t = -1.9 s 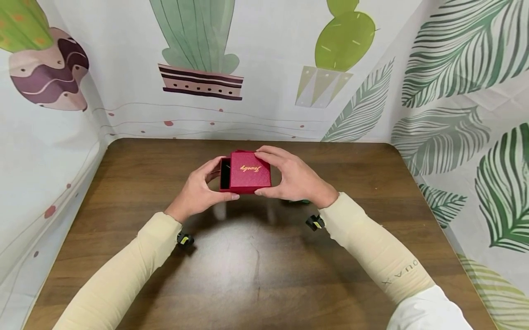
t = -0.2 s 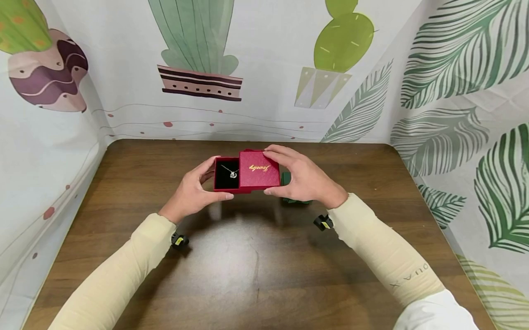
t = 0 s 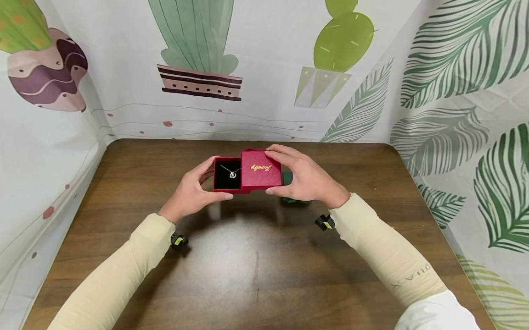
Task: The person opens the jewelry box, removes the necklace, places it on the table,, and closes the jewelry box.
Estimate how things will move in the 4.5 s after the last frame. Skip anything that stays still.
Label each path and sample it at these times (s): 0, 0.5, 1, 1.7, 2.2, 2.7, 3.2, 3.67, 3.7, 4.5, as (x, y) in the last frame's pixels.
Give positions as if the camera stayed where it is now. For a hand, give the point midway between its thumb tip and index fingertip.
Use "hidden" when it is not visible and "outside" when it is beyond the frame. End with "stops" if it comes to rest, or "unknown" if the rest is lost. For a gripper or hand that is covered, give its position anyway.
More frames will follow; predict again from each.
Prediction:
red jewelry box sleeve with gold lettering: (261, 170) (266, 170) (270, 170) (272, 171) stops
red jewelry box tray with necklace: (230, 174) (229, 174) (228, 175) (227, 177) (226, 180) (226, 182) (226, 184) (224, 185) (224, 185) (220, 188)
left hand: (229, 177) (227, 177) (225, 177) (224, 180) (223, 182) (222, 184) (222, 187) (220, 188) stops
right hand: (268, 173) (272, 173) (276, 174) (278, 175) stops

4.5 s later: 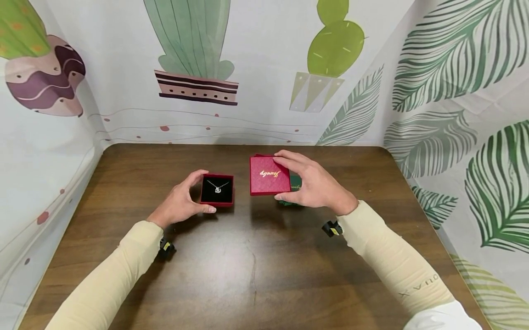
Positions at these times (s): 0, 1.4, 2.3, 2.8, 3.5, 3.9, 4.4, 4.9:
red jewelry box sleeve with gold lettering: (270, 175) (271, 176) (266, 179) (262, 181) (259, 185) (257, 190) (257, 193) (256, 196)
right hand: (277, 179) (277, 180) (272, 183) (268, 184) (266, 189) (263, 193) stops

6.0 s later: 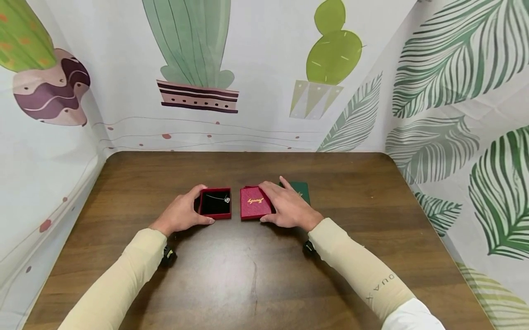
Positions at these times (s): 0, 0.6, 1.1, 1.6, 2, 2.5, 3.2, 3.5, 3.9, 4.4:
right hand: (262, 203) (261, 205) (261, 206) (261, 206) (260, 206) (260, 206) (260, 207) (256, 205) (253, 204) (246, 208)

